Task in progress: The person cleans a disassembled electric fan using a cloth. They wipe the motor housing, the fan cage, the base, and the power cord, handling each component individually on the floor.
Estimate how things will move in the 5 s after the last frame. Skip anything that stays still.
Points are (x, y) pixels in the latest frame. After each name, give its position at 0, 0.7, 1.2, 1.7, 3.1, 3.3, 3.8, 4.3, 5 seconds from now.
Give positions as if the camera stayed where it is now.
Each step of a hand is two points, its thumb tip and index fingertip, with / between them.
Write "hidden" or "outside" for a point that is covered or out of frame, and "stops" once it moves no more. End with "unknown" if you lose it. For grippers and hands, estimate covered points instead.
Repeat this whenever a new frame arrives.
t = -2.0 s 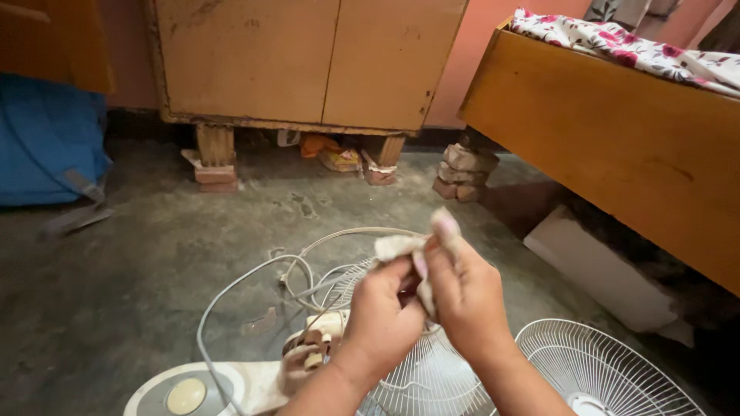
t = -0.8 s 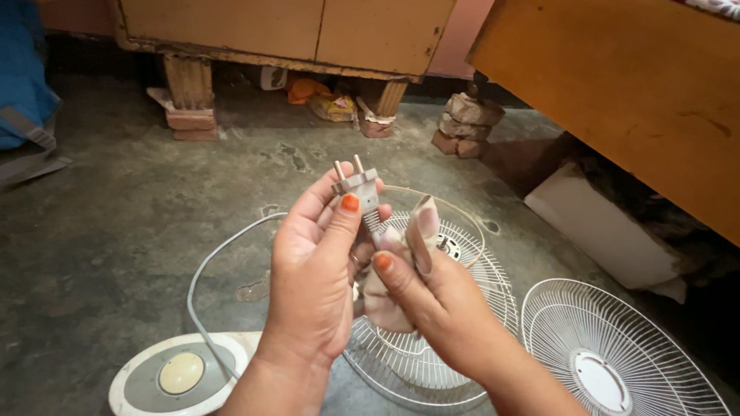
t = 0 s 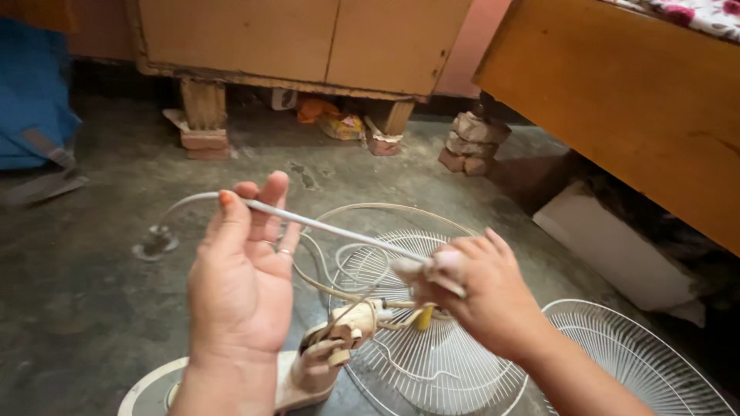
small whitish cleaning cloth: (430, 273) (472, 211) (445, 200) (309, 200) (254, 182) (360, 185) (298, 173) (250, 296) (315, 397)
grey power cord with plug: (318, 225) (352, 181) (327, 189) (224, 187) (184, 168) (240, 193) (197, 156) (146, 235) (189, 227)
left hand: (231, 193)/(255, 188) (237, 190)/(278, 173) (221, 190)/(254, 178) (238, 178)/(289, 155) (142, 169)/(196, 158) (91, 179)/(146, 179) (123, 182)/(163, 164) (10, 199)/(102, 178) (220, 221)/(247, 225)
right hand: (414, 283)/(423, 265) (451, 224)/(459, 214) (443, 213)/(447, 199) (356, 190)/(356, 180) (279, 203)/(293, 174) (350, 203)/(349, 185) (297, 200)/(303, 184) (237, 321)/(228, 281) (313, 413)/(317, 391)

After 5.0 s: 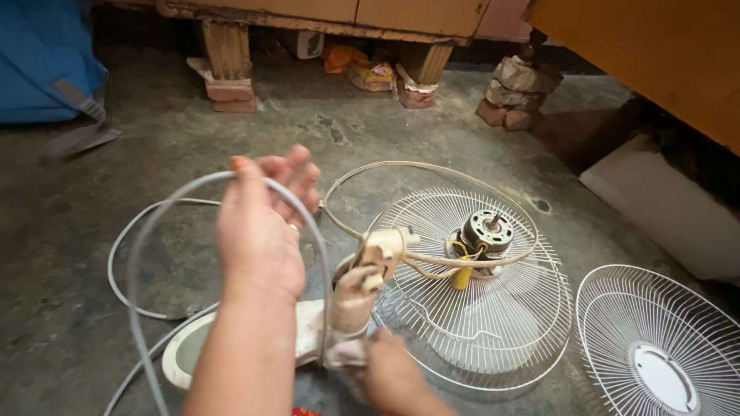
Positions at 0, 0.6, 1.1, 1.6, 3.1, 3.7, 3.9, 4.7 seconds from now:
small whitish cleaning cloth: (347, 354) (401, 308) (421, 293) (526, 267) outside hidden outside outside
grey power cord with plug: (214, 177) (256, 258) (257, 255) (262, 237) (402, 167) stops
cream plastic fan guard ring: (430, 213) (430, 213) (430, 213) (444, 216) outside outside outside outside
fan body with motor and rear grille: (382, 254) (392, 274) (389, 282) (395, 272) outside stops
left hand: (245, 168)/(275, 173) (394, 269)/(394, 265) (389, 278)/(391, 279) (387, 273)/(379, 282) outside outside outside outside/(701, 189)
right hand: (346, 369)/(349, 348) (404, 312)/(418, 271) (447, 314)/(441, 272) (531, 231)/(533, 233) outside unknown

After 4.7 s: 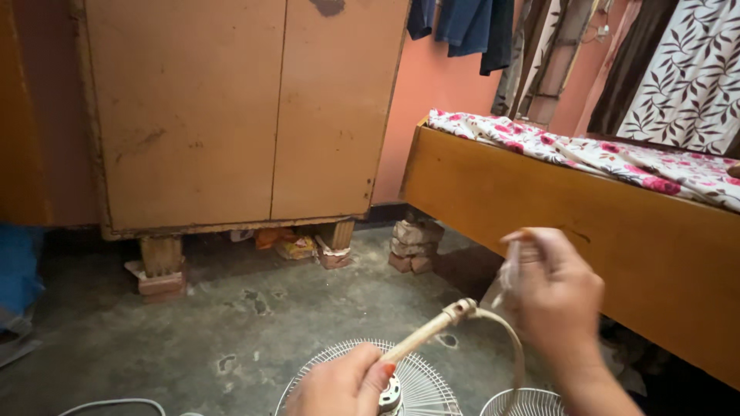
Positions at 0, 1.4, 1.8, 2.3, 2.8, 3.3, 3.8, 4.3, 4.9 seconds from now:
small whitish cleaning cloth: (509, 272) (488, 277) (413, 280) (423, 282) (408, 286) (430, 257) (432, 260) (427, 274) (431, 290)
cream plastic fan guard ring: (445, 347) (430, 362) (456, 355) (441, 355) (468, 362) (459, 354) (454, 352) (441, 361) (428, 361)
left hand: (397, 359)/(388, 359) (351, 372)/(357, 375) (390, 358)/(382, 379) (392, 368)/(384, 382) (411, 360)/(406, 367) (394, 361)/(388, 377) (387, 364)/(389, 380) (395, 378)/(388, 387) (387, 361)/(383, 362)
right hand: (506, 241)/(493, 246) (494, 262)/(485, 256) (408, 284)/(417, 280) (429, 292)/(432, 291) (426, 290)/(425, 280) (440, 272)/(437, 269) (437, 273)/(433, 267) (434, 288)/(431, 282) (422, 288)/(425, 284)

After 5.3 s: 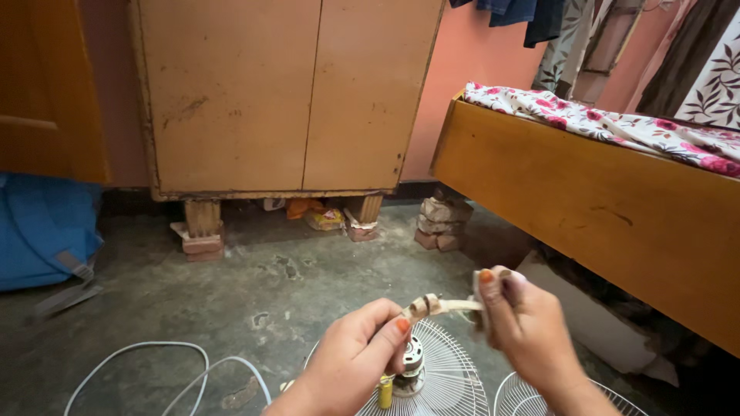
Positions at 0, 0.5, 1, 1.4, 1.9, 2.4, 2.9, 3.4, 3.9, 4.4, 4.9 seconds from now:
small whitish cleaning cloth: (495, 289) (519, 305) (608, 294) (510, 245) (536, 226) (480, 254) (561, 266) (546, 259) (542, 255) (528, 265) (432, 301)
cream plastic fan guard ring: (451, 318) (459, 334) (470, 311) (461, 322) (482, 321) (469, 317) (485, 314) (469, 302) (462, 291) (453, 293) (406, 298)
left hand: (403, 323)/(404, 341) (418, 342)/(418, 335) (328, 328)/(340, 344) (411, 303)/(409, 322) (427, 306)/(422, 327) (420, 296)/(411, 311) (396, 295)/(384, 314) (389, 291)/(365, 302) (367, 289)/(351, 300) (363, 312)/(351, 311) (405, 300)/(393, 298)
right hand: (476, 266)/(474, 305) (502, 297)/(503, 307) (598, 253)/(599, 276) (502, 237)/(503, 238) (529, 207)/(532, 221) (459, 269)/(470, 260) (556, 267)/(570, 242) (547, 259)/(555, 237) (535, 258)/(540, 238) (522, 270)/(529, 246) (431, 308)/(434, 282)

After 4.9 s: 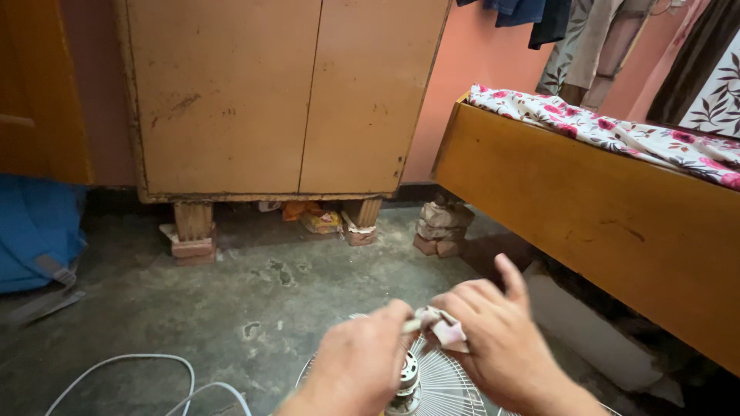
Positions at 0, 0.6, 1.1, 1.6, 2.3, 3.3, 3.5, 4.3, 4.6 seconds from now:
small whitish cleaning cloth: (442, 329) (444, 329) (483, 314) (452, 331) (535, 291) (534, 265) (592, 282) (439, 323) (415, 381)
cream plastic fan guard ring: (414, 326) (422, 316) (430, 303) (475, 340) (461, 321) (452, 285) (475, 258) (448, 261) (460, 288)
left hand: (414, 330)/(401, 327) (417, 329)/(403, 332) (401, 310)/(390, 300) (433, 330)/(416, 332) (387, 324)/(375, 332) (360, 270)/(359, 285) (353, 258)/(363, 285) (421, 277)/(437, 282) (418, 278)/(421, 290)
right hand: (441, 337)/(444, 309) (450, 343)/(450, 313) (486, 321)/(493, 297) (481, 324)/(471, 296) (519, 293)/(528, 266) (544, 269)/(542, 249) (596, 278)/(599, 263) (425, 314)/(427, 296) (403, 380)/(418, 349)

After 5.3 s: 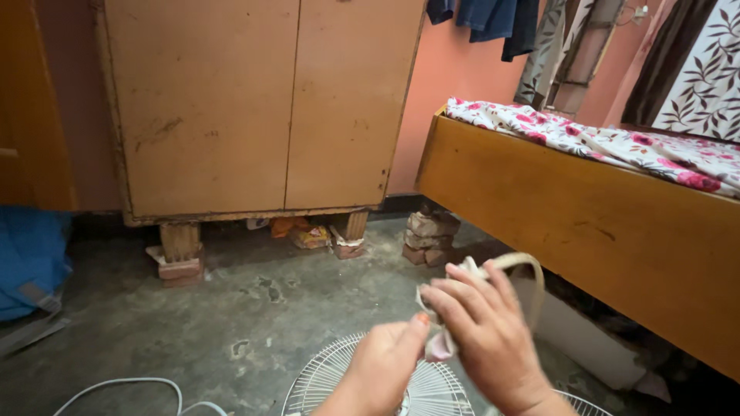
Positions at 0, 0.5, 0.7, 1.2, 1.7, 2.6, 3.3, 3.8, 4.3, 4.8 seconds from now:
small whitish cleaning cloth: (442, 329) (464, 294) (512, 287) (498, 256) (567, 310) hidden (383, 363) outside outside outside
cream plastic fan guard ring: (486, 312) (438, 303) (450, 314) (427, 314) (441, 309) (499, 393) (450, 372) stops
fan body with motor and rear grille: (382, 393) (382, 393) (382, 393) (382, 393) (382, 393) (348, 401) (344, 412) (329, 408) outside (327, 411)
left hand: (418, 322)/(426, 354) (429, 324)/(404, 322) (401, 315)/(381, 323) (372, 299)/(363, 317) (346, 341)/(339, 329) outside/(314, 414) outside/(332, 405) outside outside outside/(321, 403)
right hand: (444, 317)/(433, 293) (475, 291)/(466, 267) (513, 285)/(504, 253) (493, 266)/(493, 234) (570, 304)/(569, 300) (499, 392)/(511, 368) (375, 364)/(390, 358) outside outside outside

